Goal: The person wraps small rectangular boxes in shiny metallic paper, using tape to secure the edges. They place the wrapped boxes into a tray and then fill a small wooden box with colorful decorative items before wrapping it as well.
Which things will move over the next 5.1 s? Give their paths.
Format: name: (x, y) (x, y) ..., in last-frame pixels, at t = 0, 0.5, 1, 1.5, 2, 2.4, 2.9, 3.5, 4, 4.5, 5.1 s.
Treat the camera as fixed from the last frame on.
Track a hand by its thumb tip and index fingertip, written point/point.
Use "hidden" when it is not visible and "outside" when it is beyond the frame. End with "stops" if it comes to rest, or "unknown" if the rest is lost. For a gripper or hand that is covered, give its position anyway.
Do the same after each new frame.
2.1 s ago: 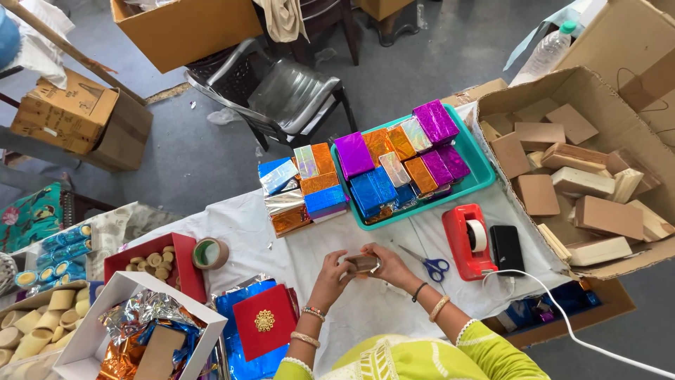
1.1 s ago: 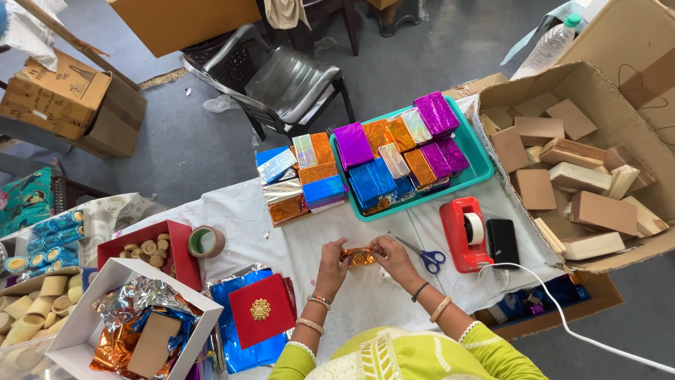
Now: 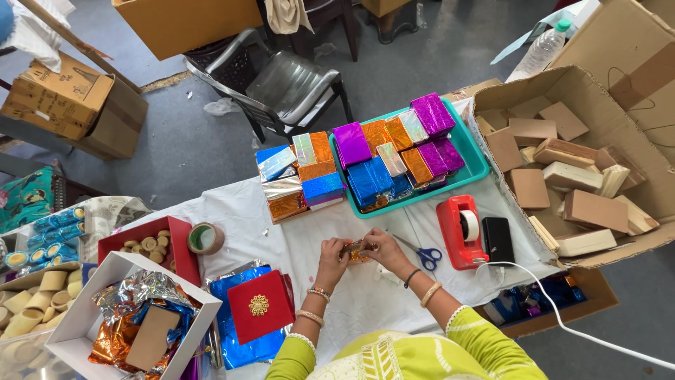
left hand: (347, 253)/(350, 242) (359, 253)/(354, 241) (355, 252)/(352, 242) (357, 251)/(355, 240) (356, 247)/(356, 242) (351, 244)/(348, 237) (357, 256)/(353, 251) (355, 251)/(349, 240) (352, 244)/(351, 239) (350, 262)/(341, 255) (348, 257)/(343, 257)
right hand: (362, 254)/(363, 248) (359, 247)/(363, 232) (366, 244)/(368, 234) (369, 249)/(374, 236) (368, 252)/(365, 241) (365, 253)/(363, 242) (368, 249)/(370, 237) (364, 256)/(359, 249) stops

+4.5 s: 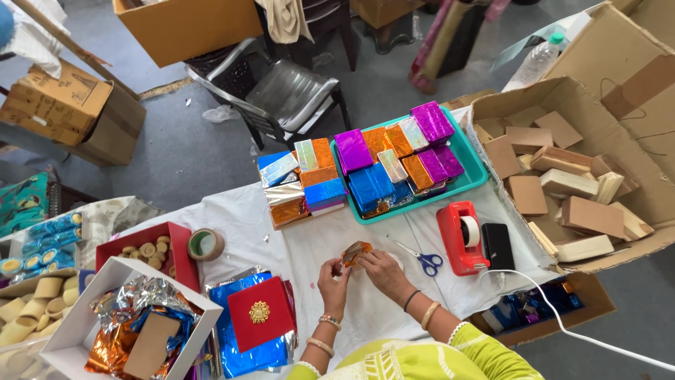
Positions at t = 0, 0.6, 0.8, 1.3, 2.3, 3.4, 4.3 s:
left hand: (350, 268)/(341, 260) (347, 263)/(343, 263) (347, 263)/(342, 264) (352, 267)/(352, 259) (349, 271)/(357, 259) (354, 277)/(359, 261) (351, 265)/(350, 255)
right hand: (367, 266)/(359, 258) (366, 266)/(358, 258) (366, 267)/(357, 258) (366, 267)/(357, 257) (364, 260)/(362, 248) (361, 252)/(358, 235) (368, 252)/(361, 239)

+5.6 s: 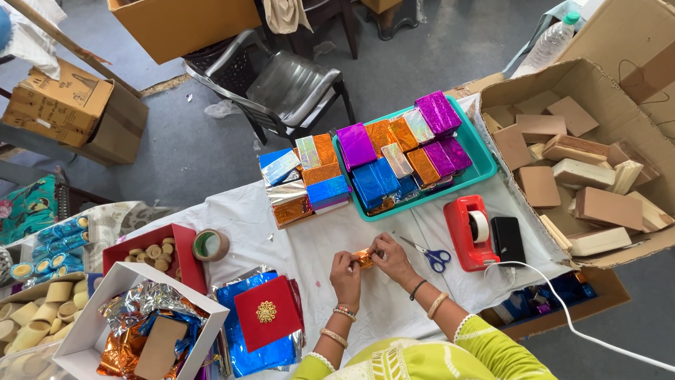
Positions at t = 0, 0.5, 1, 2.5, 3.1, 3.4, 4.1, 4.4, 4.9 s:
piece of clear tape: hidden hidden hidden hidden (493, 242) (490, 244) (484, 256) (485, 262) (406, 271)
left hand: (356, 262)/(355, 258) (359, 264)/(358, 257) (355, 274)/(359, 257) (353, 272)/(371, 252) stops
right hand: (373, 254)/(372, 250) (369, 265)/(373, 254) (379, 266)/(373, 255) (497, 251)/(498, 249) (496, 248)/(497, 251) (493, 252)/(496, 253) (486, 258)/(488, 259) (490, 260)/(490, 261) (405, 269)/(406, 267)

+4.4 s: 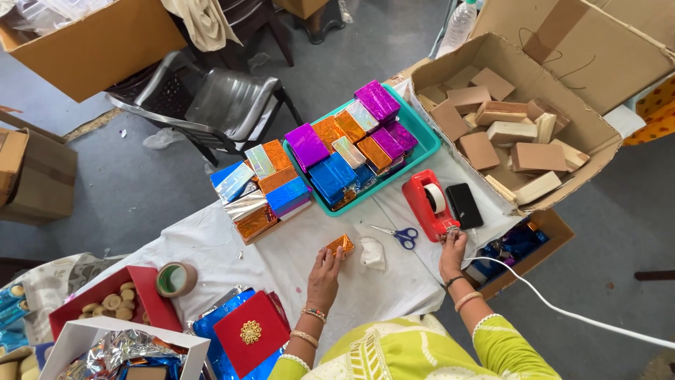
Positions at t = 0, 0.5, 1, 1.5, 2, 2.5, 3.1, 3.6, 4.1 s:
piece of clear tape: (447, 233) (376, 258) (349, 243) (347, 242) (349, 243) hidden hidden hidden hidden
right hand: (451, 230)/(451, 231) (374, 257)/(376, 255) (345, 244)/(348, 244) (346, 245)/(349, 239) (352, 246)/(347, 242) (392, 238)/(390, 233) (453, 225)/(458, 219) (451, 220)/(454, 219) (455, 218)/(456, 221)

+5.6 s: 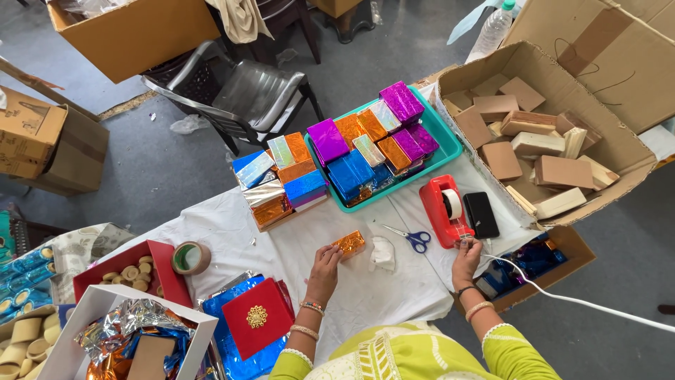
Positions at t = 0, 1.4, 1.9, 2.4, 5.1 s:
orange foil-wrapped box: (349, 245) (343, 245) (342, 247) (349, 252) (405, 104)
piece of clear tape: (463, 237) (341, 246) (344, 245) hidden hidden
left hand: (335, 263)/(341, 251) (332, 265)/(339, 253) (333, 265)/(340, 254) (340, 273)/(342, 266) unknown
right hand: (464, 238)/(465, 239) (341, 252)/(346, 248) (346, 247)/(350, 236) (372, 240)/(375, 243) (462, 100)/(462, 100)

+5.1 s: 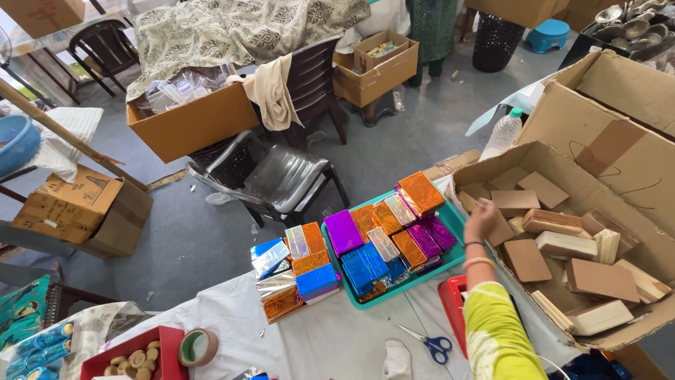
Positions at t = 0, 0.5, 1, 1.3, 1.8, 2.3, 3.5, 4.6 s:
small wooden box: (525, 261) (524, 262) (531, 260) (534, 232) (369, 358) outside outside outside
small white cloth: (397, 360) (397, 360) (397, 360) (397, 360) (397, 360) (397, 360) (397, 360) outside
right hand: (481, 200)/(482, 199) (517, 261)/(552, 261) (527, 253)/(553, 257) (540, 226)/(560, 238) (371, 370)/(378, 346) outside outside outside

